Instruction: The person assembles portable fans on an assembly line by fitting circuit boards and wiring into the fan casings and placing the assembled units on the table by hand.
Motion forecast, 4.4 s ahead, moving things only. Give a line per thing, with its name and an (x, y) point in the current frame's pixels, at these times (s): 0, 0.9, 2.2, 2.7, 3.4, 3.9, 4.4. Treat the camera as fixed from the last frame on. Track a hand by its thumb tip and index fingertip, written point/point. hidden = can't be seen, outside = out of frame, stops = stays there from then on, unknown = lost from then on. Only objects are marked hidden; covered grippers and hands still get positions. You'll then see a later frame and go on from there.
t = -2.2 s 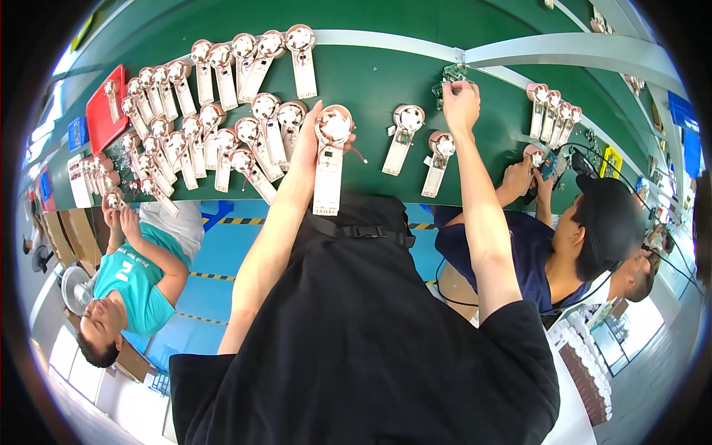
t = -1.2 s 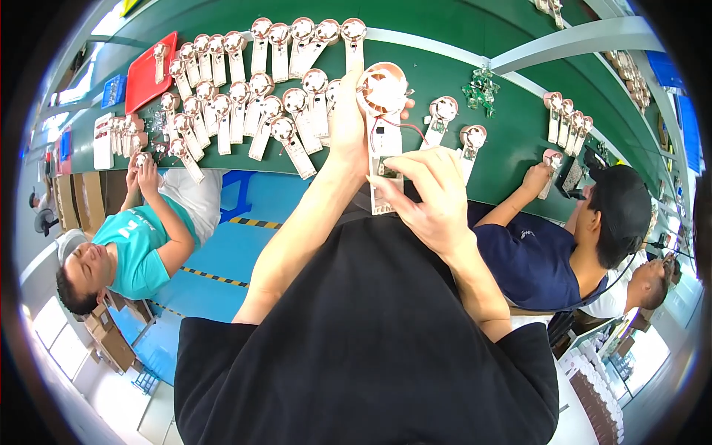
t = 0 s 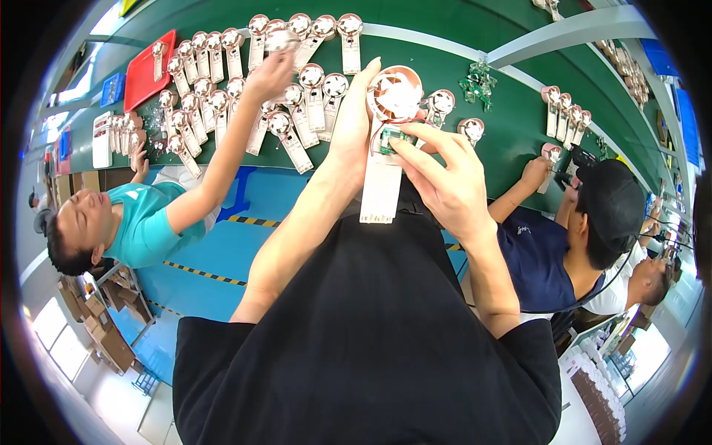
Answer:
pale pink fan casing: (387, 140) (390, 143) (387, 142) (386, 137) (404, 139) (394, 140) (390, 141)
small green circuit board: (390, 139) (390, 141) (388, 138) (387, 135) (411, 139) (396, 140) (392, 138)
left hand: (372, 62)/(406, 80) (384, 64)/(414, 81) (364, 61)/(406, 70) (361, 56)/(404, 68) (376, 50)/(416, 65) stops
right hand: (404, 165)/(400, 144) (410, 165)/(401, 145) (397, 159)/(395, 142) (395, 158)/(395, 139) (416, 158)/(426, 132) (403, 164)/(405, 139) (403, 166)/(398, 144)

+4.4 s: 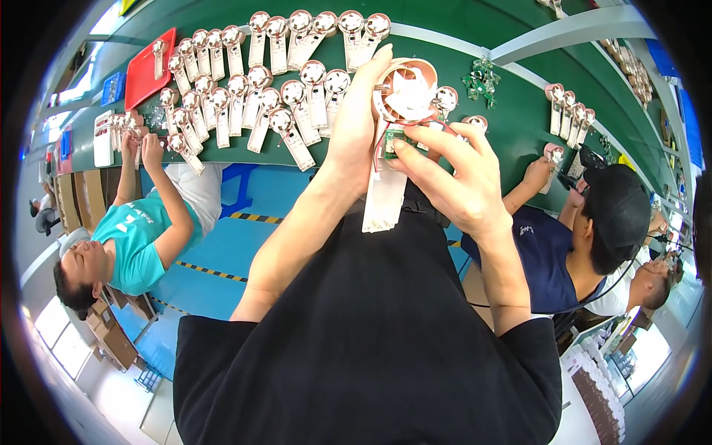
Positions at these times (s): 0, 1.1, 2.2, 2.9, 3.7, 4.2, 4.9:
pale pink fan casing: (393, 141) (392, 143) (402, 151) (387, 140) (391, 145) (407, 130) (493, 162)
small green circuit board: (395, 139) (393, 141) (405, 152) (389, 140) (395, 143) (408, 130) (494, 163)
left hand: (367, 53)/(417, 67) (371, 58)/(418, 79) (389, 65)/(423, 85) (367, 61)/(408, 80) (376, 67)/(421, 91) (389, 68)/(420, 83) (499, 143)/(496, 157)
right hand: (406, 167)/(401, 145) (402, 165)/(399, 146) (412, 127)/(417, 116) (430, 153)/(440, 146) (398, 158)/(402, 139) (396, 167)/(424, 138) (481, 170)/(488, 174)

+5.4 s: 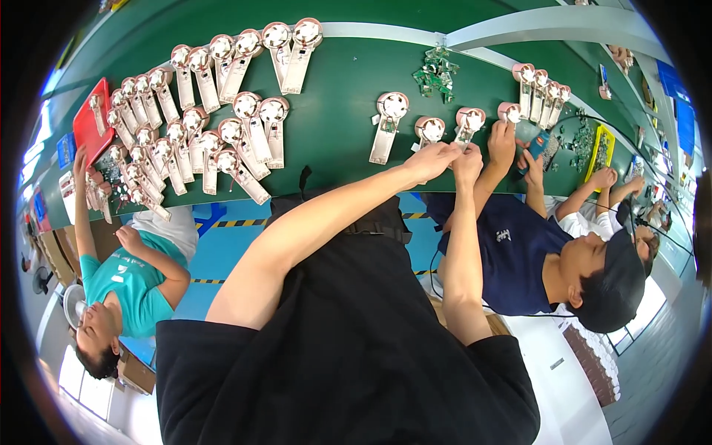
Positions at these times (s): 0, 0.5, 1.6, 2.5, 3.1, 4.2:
pale pink fan casing: (465, 133) (525, 158) stops
pale pink fan casing: (300, 53) (300, 53) (321, 127) (289, 164) (307, 185) (326, 208)
small green circuit board: hidden hidden hidden hidden (343, 198) (324, 230)
left hand: (458, 149)/(454, 156) (336, 124)/(349, 132) (290, 102)/(294, 104) (252, 109)/(298, 106) (237, 115)/(302, 114) (277, 132)/(328, 143)
right hand: (452, 143)/(463, 145) (426, 108)/(436, 100) (307, 108)/(318, 82) (409, 72)/(416, 65) (353, 218)/(352, 181) (339, 245)/(337, 221)

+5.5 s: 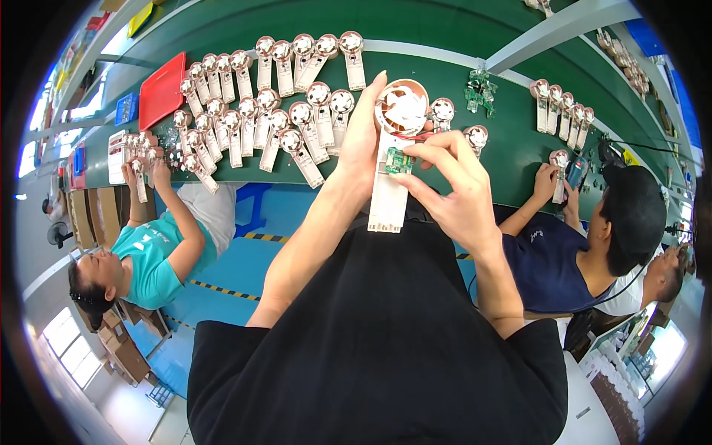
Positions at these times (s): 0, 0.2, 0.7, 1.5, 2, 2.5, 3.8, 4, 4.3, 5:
pale pink fan casing: (395, 154) (396, 156) (393, 155) (395, 156) (398, 158) (394, 154) (465, 151) (475, 159) (475, 159) (482, 153)
small green circuit board: (398, 161) (402, 155) (395, 154) (394, 156) (397, 156) (395, 153) (463, 154) (474, 162) (474, 162) (482, 157)
left hand: (373, 74)/(414, 96) (379, 75)/(418, 98) (374, 77)/(416, 94) (388, 79)/(421, 99) (390, 78)/(422, 97) (376, 77)/(413, 99) (456, 110)/(466, 134) (469, 129)/(472, 153) (473, 136)/(473, 159) (390, 77)/(388, 83)
right hand: (404, 178)/(411, 155) (411, 173)/(414, 155) (404, 172)/(409, 157) (419, 177)/(406, 157) (414, 174)/(410, 158) (403, 172)/(404, 151) (450, 171)/(466, 167) (462, 175)/(474, 174) (463, 173)/(475, 173) (473, 168)/(489, 170)

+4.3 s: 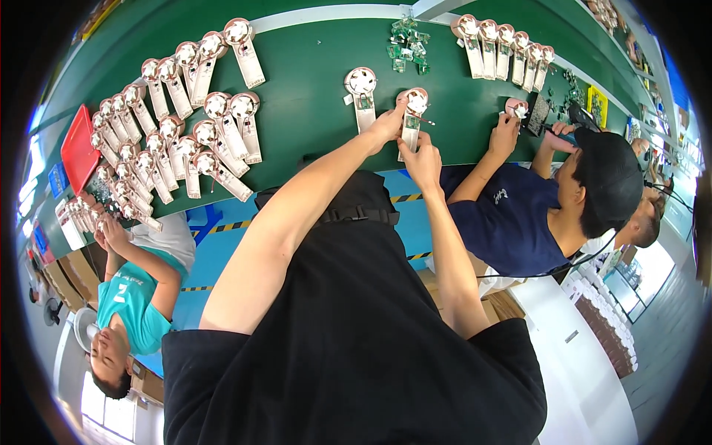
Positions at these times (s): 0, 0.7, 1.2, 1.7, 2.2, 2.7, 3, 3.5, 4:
pale pink fan casing: (245, 51) (245, 51) (264, 49) (292, 78) (310, 129) (291, 136) (291, 134) (278, 165) (276, 203)
small green circuit board: hidden hidden hidden hidden hidden hidden (408, 55) (336, 146) (293, 213)
left hand: (406, 97)/(411, 119) (292, 57)/(292, 63) (289, 62)/(261, 64) (315, 115)/(297, 105) (275, 90)/(301, 87) (259, 86)/(293, 92) (247, 82)/(294, 77) (225, 89)/(284, 86) (221, 106)/(282, 110)
right hand: (400, 140)/(414, 135) (411, 131)/(431, 128) (379, 99)/(392, 91) (287, 82)/(293, 45) (287, 118)/(299, 86) (398, 67)/(415, 68) (400, 62)/(412, 60) (337, 172)/(337, 134) (309, 225)/(299, 202)

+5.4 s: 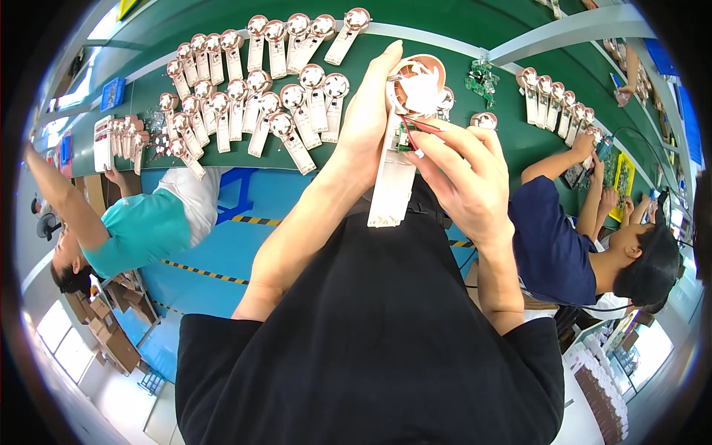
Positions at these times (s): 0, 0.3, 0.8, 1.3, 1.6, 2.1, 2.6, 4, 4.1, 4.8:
pale pink fan casing: (402, 138) (401, 136) (400, 139) (396, 132) (393, 130) (399, 108) (408, 112) (411, 100) stops
small green circuit board: (404, 136) (404, 134) (402, 136) (398, 132) (395, 127) (398, 109) (408, 112) (412, 107) (412, 107) hidden
pale pink fan casing: (348, 34) (348, 34) (348, 34) (348, 34) (348, 34) (348, 34) (348, 34) (348, 40) (344, 40) (381, 107)
left hand: (390, 43)/(428, 68) (387, 42)/(427, 68) (385, 43)/(424, 67) (368, 48)/(413, 65) (362, 48)/(413, 64) (364, 51)/(402, 64) (382, 84)/(397, 96) (360, 39)/(353, 12) (359, 38)/(353, 16) (386, 87)/(372, 70)
right hand: (415, 158)/(418, 138) (415, 159)/(413, 138) (415, 162)/(408, 137) (409, 154)/(405, 134) (415, 152)/(412, 129) (391, 159)/(409, 138) (399, 143)/(414, 140) (407, 109)/(416, 104) (404, 106)/(414, 100) (382, 104)/(386, 89)

